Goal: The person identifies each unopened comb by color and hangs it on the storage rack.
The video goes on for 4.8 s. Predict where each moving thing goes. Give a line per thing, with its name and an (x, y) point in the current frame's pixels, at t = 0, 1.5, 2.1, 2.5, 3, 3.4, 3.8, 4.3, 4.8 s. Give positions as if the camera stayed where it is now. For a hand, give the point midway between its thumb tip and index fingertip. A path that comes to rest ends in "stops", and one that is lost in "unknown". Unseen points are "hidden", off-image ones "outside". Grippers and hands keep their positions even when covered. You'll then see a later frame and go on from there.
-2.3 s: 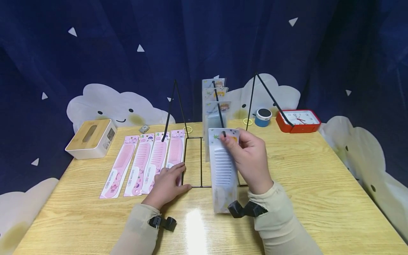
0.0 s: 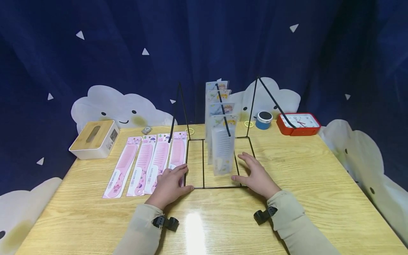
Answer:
packaged pink fine-tooth comb: (178, 156) (178, 156) (178, 156) (179, 162) (180, 163) (179, 168) (180, 171) (196, 165) (189, 161)
left hand: (193, 177) (186, 165) (183, 142) (184, 145) (185, 146) (184, 145) (183, 143) (179, 132) (164, 131)
right hand: (237, 164) (249, 172) stops

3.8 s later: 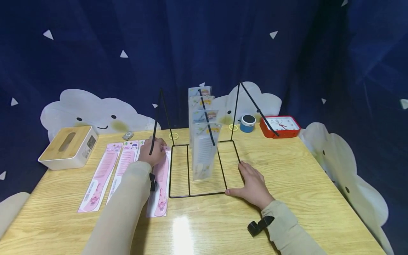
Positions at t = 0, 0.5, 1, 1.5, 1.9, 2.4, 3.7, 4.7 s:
packaged pink fine-tooth comb: (161, 181) (175, 175) (154, 178) (152, 176) (158, 186) (161, 171) (166, 162) (158, 135)
left hand: (166, 148) (162, 137) (144, 138) (146, 148) (155, 148) (152, 141) (157, 135) (156, 144)

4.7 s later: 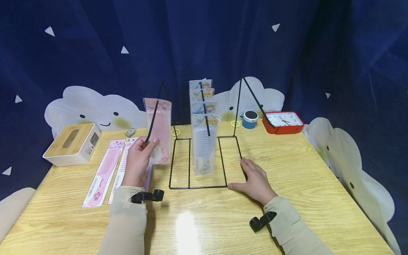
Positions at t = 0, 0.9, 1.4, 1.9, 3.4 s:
packaged pink fine-tooth comb: (159, 132) (165, 123) stops
packaged pink wide-tooth comb: (149, 174) (149, 174) (148, 178) (149, 183) (147, 178)
left hand: (158, 140) (155, 148) (156, 160) (155, 160) (149, 157)

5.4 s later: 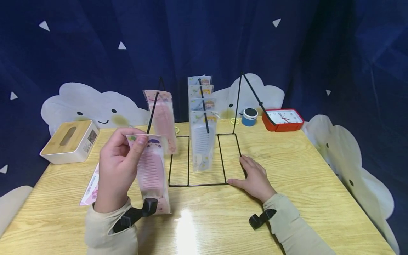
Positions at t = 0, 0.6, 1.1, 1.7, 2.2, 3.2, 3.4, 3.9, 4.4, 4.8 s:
packaged pink wide-tooth comb: (152, 172) (153, 159) (160, 144) (157, 132) (163, 130) stops
packaged pink wide-tooth comb: (121, 163) (121, 163) (121, 163) (121, 163) (121, 163) (137, 169) (140, 178) (146, 186) (146, 187) (133, 184)
left hand: (148, 136) (152, 134) (159, 136) (156, 139) (137, 150) (143, 162) (145, 163) (148, 165) (148, 167) (136, 151)

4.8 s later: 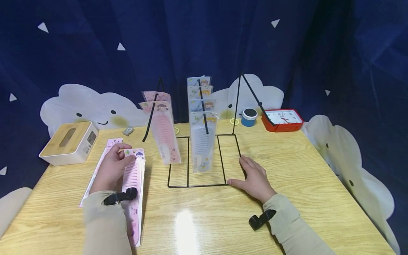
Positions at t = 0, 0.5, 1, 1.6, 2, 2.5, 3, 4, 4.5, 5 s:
packaged pink wide-tooth comb: (133, 186) (132, 174) (150, 182) (154, 177) (154, 177) (157, 169) (163, 146) (165, 138) stops
packaged pink fine-tooth comb: (98, 170) (98, 170) (98, 170) (98, 170) (98, 170) (98, 170) (98, 170) (106, 166) (109, 164) (115, 184)
left hand: (136, 152) (126, 139) (143, 139) (147, 137) (149, 139) (148, 131) (155, 113) (129, 132) (111, 158) (124, 164)

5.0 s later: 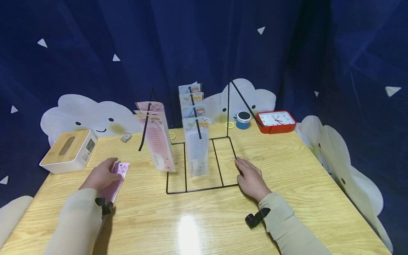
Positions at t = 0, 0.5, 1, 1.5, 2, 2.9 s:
packaged pink fine-tooth comb: (113, 189) (123, 208) (136, 211) (148, 192) (152, 180) (156, 166)
left hand: (122, 169) (129, 173) (128, 166) (142, 164) (142, 149) (145, 130)

